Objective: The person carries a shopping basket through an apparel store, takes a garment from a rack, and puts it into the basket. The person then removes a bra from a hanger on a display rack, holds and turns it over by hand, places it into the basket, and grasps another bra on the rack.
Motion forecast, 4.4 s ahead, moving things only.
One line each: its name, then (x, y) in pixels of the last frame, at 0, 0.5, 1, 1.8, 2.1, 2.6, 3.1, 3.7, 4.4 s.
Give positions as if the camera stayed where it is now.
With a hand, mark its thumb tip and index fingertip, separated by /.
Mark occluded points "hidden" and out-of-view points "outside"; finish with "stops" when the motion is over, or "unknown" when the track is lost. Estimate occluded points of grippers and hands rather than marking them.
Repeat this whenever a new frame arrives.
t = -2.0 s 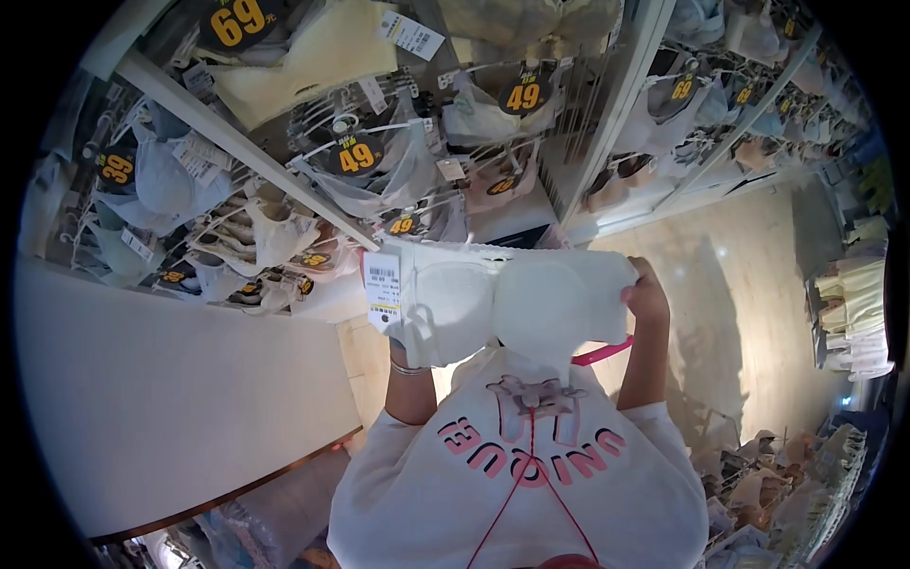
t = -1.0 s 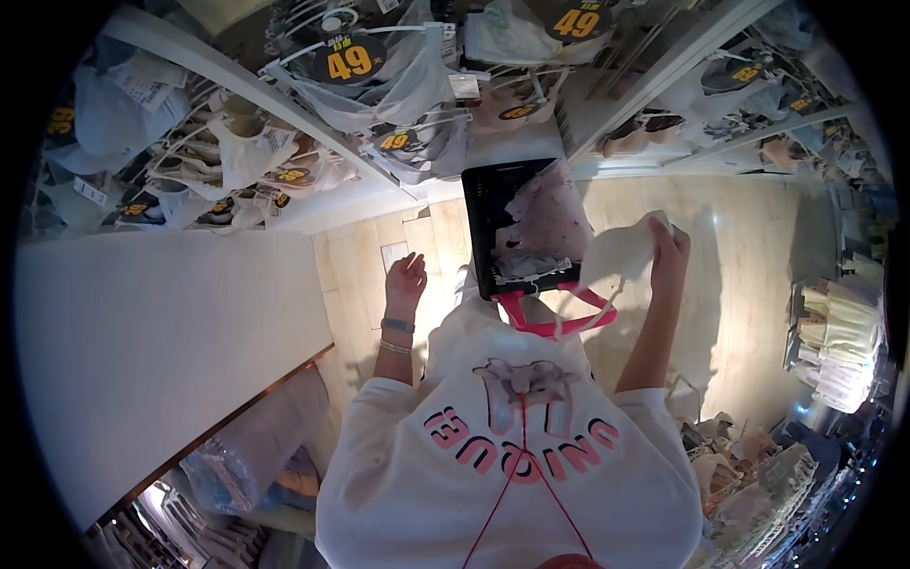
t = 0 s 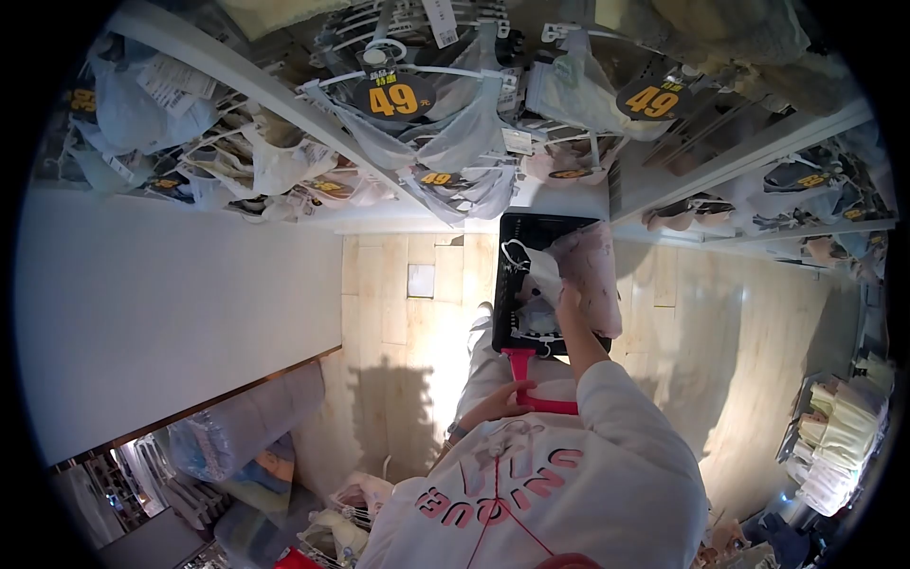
black shopping basket with pink handle: (552, 284) (565, 278) (570, 281) (591, 311) (598, 341) (555, 365) (526, 388) (546, 388) (555, 385)
left hand: (531, 410)/(534, 383) (537, 410)/(547, 384) (538, 408)/(547, 386) (576, 426)/(569, 407) (572, 429)/(574, 412) (527, 439)/(530, 426) (478, 410)/(479, 392) (495, 414)/(496, 395) (516, 409)/(525, 391)
right hand: (563, 277)/(559, 280) (561, 263)/(554, 267) (520, 328)/(523, 323) (577, 381)/(584, 382) (583, 382)/(590, 386) (552, 402)/(557, 412) (489, 411)/(493, 414) (495, 420)/(512, 410) (521, 413)/(534, 408)

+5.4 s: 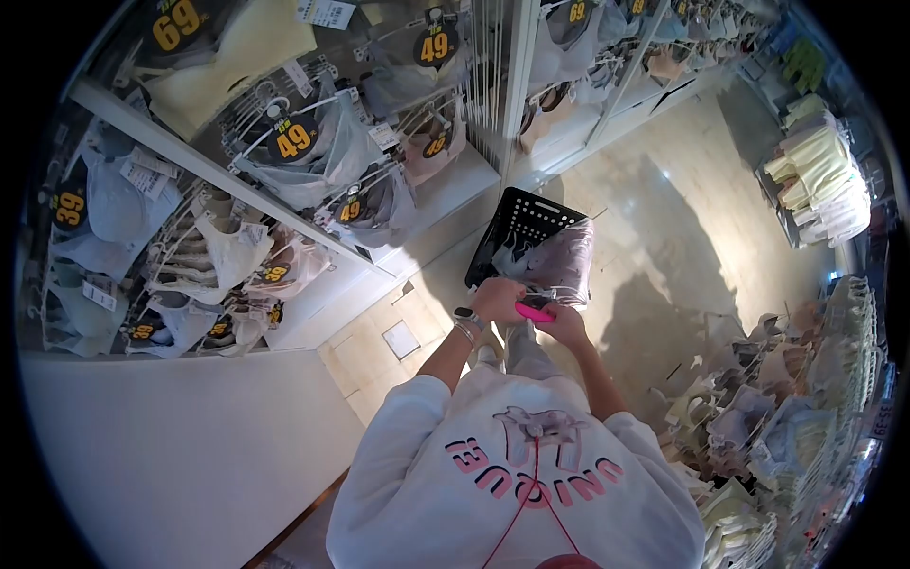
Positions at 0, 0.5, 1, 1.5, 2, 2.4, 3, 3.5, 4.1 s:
black shopping basket with pink handle: (532, 249) (527, 248) (525, 246) (526, 246) (530, 241) (531, 243) (541, 243) (540, 241) (573, 219)
left hand: (524, 318)/(521, 298) (525, 312)/(520, 295) (524, 308)/(520, 291) (524, 306)/(520, 290) (526, 305)/(521, 287) (526, 304)/(521, 286) (525, 304)/(521, 287) (528, 306)/(521, 287) (535, 270)/(529, 254)
right hand: (536, 324)/(543, 315) (538, 319)/(543, 312) (536, 315)/(542, 308) (537, 314)/(543, 308) (536, 313)/(543, 307) (536, 312)/(544, 306) (537, 315)/(544, 306) (538, 314)/(545, 306) (542, 276)/(549, 273)

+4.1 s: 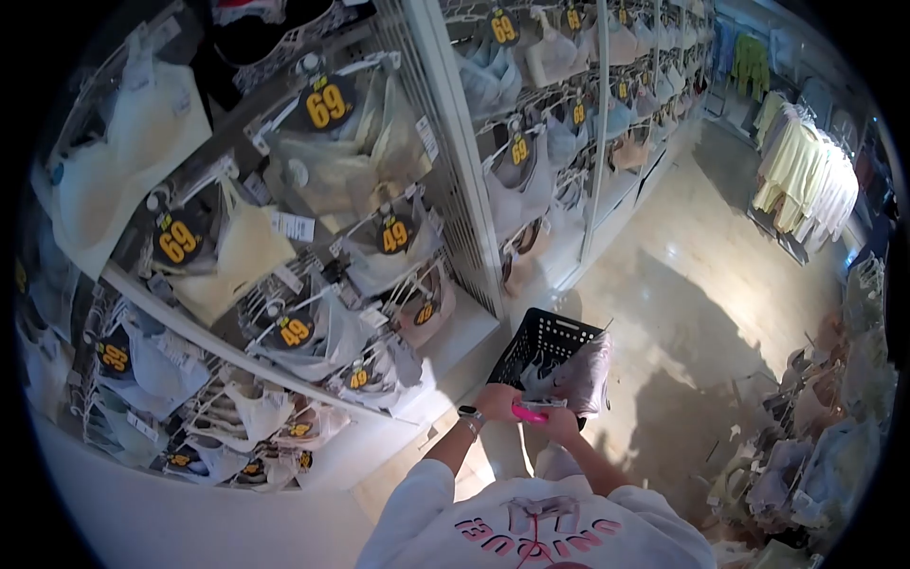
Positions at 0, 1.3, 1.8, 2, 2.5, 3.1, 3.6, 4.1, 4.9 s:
black shopping basket with pink handle: (552, 364) (585, 270) (578, 236) (581, 230) (607, 212) (632, 198) (633, 186) (623, 186) (626, 129)
left hand: (521, 419)/(514, 406) (557, 322)/(548, 309) (568, 280)/(559, 269) (571, 273)/(563, 262) (589, 251)/(582, 241) (615, 141)/(609, 139) (557, 78)/(555, 76) (561, 77)/(543, 72) (542, 61)/(529, 60)
right hand: (529, 423)/(538, 417) (563, 326)/(572, 324) (572, 287)/(581, 287) (576, 280)/(585, 281) (594, 257)/(601, 260) (616, 231)/(621, 237) (620, 223)/(625, 229) (623, 224)/(622, 226) (590, 77)/(587, 80)

